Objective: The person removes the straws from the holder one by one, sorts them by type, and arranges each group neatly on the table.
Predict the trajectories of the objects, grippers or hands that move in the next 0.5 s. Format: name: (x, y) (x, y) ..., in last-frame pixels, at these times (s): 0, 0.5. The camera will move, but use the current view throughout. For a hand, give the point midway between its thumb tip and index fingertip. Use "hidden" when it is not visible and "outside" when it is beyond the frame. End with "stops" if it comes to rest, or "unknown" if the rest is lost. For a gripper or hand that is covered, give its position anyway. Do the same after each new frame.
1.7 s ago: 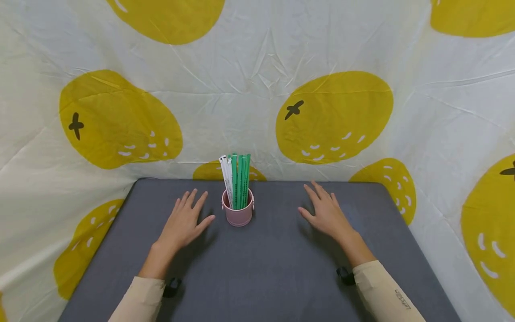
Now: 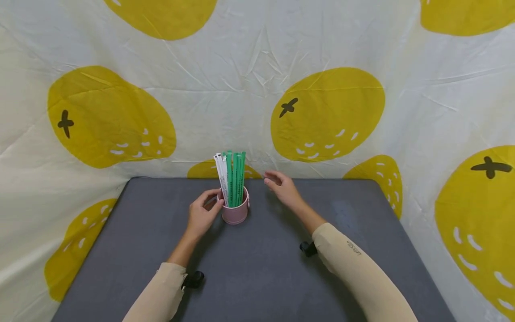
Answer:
right hand: (270, 177) (256, 174)

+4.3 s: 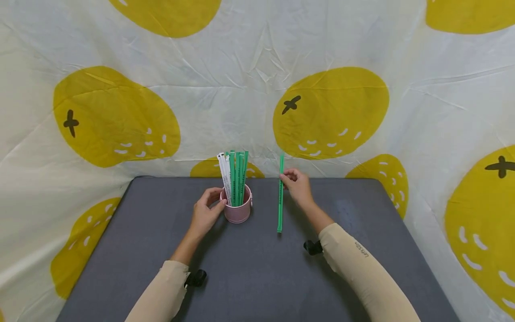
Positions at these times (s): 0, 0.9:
green wrapped straw: (281, 194) (270, 209)
right hand: (286, 175) (275, 192)

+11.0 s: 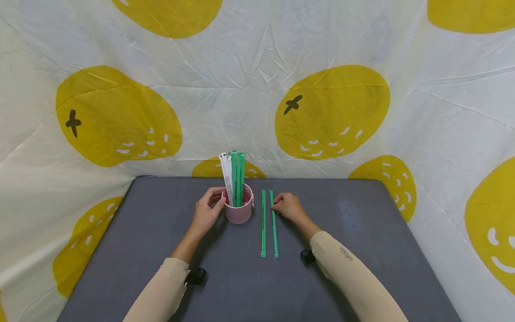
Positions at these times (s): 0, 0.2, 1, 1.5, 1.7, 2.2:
right hand: (278, 207) (279, 207) (278, 208) (279, 207) (279, 202) (269, 183)

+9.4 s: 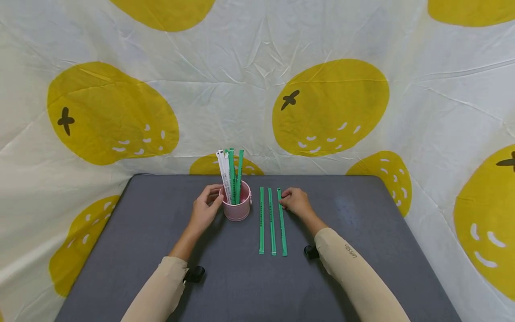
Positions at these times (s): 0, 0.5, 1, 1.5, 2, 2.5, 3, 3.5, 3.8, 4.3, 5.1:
right hand: (285, 200) (286, 200) (286, 200) (287, 200) (287, 199) (285, 190) (267, 176) (249, 166) (244, 166) (243, 166) (250, 152)

